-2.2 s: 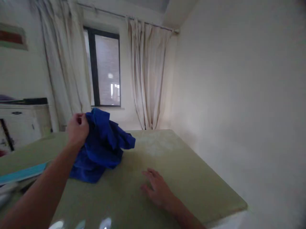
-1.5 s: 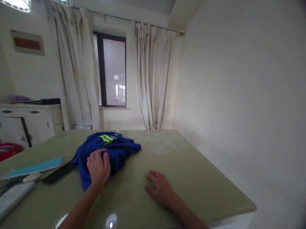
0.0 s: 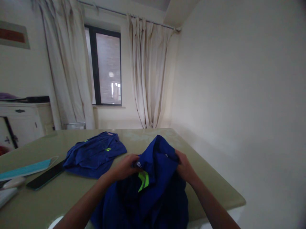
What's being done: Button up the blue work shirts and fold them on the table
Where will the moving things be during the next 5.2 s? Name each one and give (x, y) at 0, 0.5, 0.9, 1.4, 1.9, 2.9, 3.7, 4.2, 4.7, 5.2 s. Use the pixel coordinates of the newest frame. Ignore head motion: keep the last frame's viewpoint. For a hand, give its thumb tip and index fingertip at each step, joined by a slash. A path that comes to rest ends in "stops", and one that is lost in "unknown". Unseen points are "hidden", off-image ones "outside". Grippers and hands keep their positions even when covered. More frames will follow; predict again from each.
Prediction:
blue work shirt with reflective stripes: (149, 188) (150, 192) (150, 191) (143, 184) (145, 181) (137, 155) (140, 149) (139, 149) (146, 169) (144, 167)
left hand: (141, 169)/(141, 164) (150, 173)/(146, 146) (149, 161)/(150, 155) (126, 137)/(123, 137) (129, 157)/(134, 148) unknown
right hand: (168, 159)/(163, 151) (170, 152)/(167, 133) (166, 149)/(161, 135) (168, 152)/(162, 142) (160, 139)/(160, 142) (162, 150)/(164, 151) (154, 151)/(156, 141) (151, 161)/(149, 153) unknown

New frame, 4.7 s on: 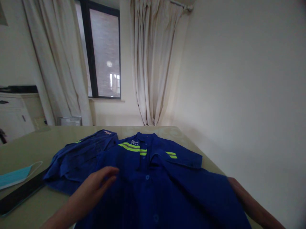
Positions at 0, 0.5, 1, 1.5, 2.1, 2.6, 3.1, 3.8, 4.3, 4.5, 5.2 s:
blue work shirt with reflective stripes: (152, 183) (149, 178) (149, 176) (140, 170) (144, 164) (139, 165) (139, 178) (136, 183) (136, 185) (137, 189) (140, 190)
left hand: (110, 178)/(114, 173) (117, 163)/(118, 155) (128, 156)/(127, 146) (119, 147)/(121, 141) (142, 158)/(140, 150) (140, 180)/(139, 167) (134, 219)/(140, 193) (172, 228)/(161, 200) (170, 200)/(169, 204) (147, 219)/(144, 206) outside/(148, 221)

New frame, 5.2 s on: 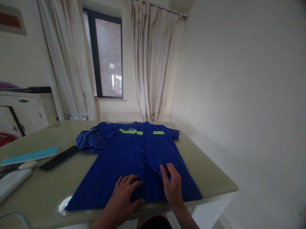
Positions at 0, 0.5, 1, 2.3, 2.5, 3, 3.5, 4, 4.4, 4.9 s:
blue work shirt with reflective stripes: (139, 160) (142, 150) stops
left hand: (141, 198)/(144, 181) (141, 160)/(144, 160) (139, 154)/(140, 156) (141, 158)/(142, 157) (140, 157)/(142, 156) (140, 158)/(141, 158) (141, 163)/(147, 163) stops
right hand: (161, 167)/(160, 170) (149, 155)/(148, 154) (147, 155)/(144, 151) (143, 159)/(143, 160) (143, 159)/(143, 160) (143, 158)/(143, 161) (148, 155)/(147, 156) (146, 161)/(148, 164) (146, 162)/(149, 165) (143, 164)/(144, 164)

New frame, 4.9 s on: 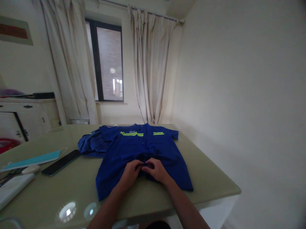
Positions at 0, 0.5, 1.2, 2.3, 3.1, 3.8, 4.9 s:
blue work shirt with reflective stripes: (143, 153) (143, 154) (143, 155) (142, 155) (142, 155) (143, 163) (143, 166)
left hand: (142, 166)/(146, 166) (143, 166)/(145, 165) (141, 167)/(144, 166) (142, 167)/(143, 169) (139, 176)/(143, 175) (146, 170)/(148, 169) (149, 166)/(149, 167)
right hand: (143, 167)/(144, 167) (143, 168)/(144, 168) (145, 168)/(145, 171) (145, 169)/(143, 168) (151, 176)/(152, 164) (151, 165)/(152, 164) (156, 164)/(153, 164)

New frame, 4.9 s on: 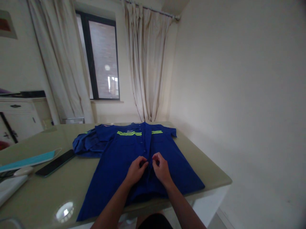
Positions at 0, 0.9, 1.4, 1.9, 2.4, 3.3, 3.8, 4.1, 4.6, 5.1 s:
blue work shirt with reflective stripes: (141, 162) (141, 162) (141, 162) (141, 162) (141, 162) (141, 162) (141, 162) (141, 162) (141, 161) (142, 169)
left hand: (147, 162)/(147, 163) (144, 165)/(148, 165) (144, 165)/(149, 161) (144, 165)/(150, 161) (145, 163)/(147, 163) (143, 164)/(148, 164) (144, 163)/(147, 165) (144, 166)/(146, 166) (144, 163)/(145, 165) (144, 179)/(147, 169)
right hand: (153, 160)/(151, 160) (150, 163)/(148, 163) (149, 165)/(147, 165) (150, 164)/(147, 164) (149, 164)/(147, 164) (148, 164)/(147, 163) (148, 164)/(146, 165) (148, 164)/(148, 164) (149, 161)/(148, 162) (146, 159)/(148, 159)

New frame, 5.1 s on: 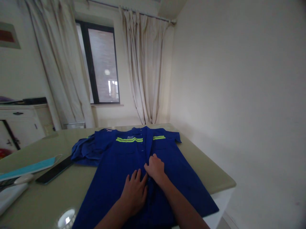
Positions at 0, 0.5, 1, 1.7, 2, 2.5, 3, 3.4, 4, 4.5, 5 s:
blue work shirt with reflective stripes: (142, 173) (142, 174) (142, 176) (142, 176) (142, 175) (142, 175) (143, 176) (142, 179) stops
left hand: (145, 184)/(148, 173) (144, 163)/(146, 163) (143, 163)/(145, 165) (143, 161)/(144, 160) (143, 162)/(144, 160) (143, 163)/(145, 159) (144, 162)/(146, 162) (146, 177)/(147, 168) (143, 164)/(143, 163) stops

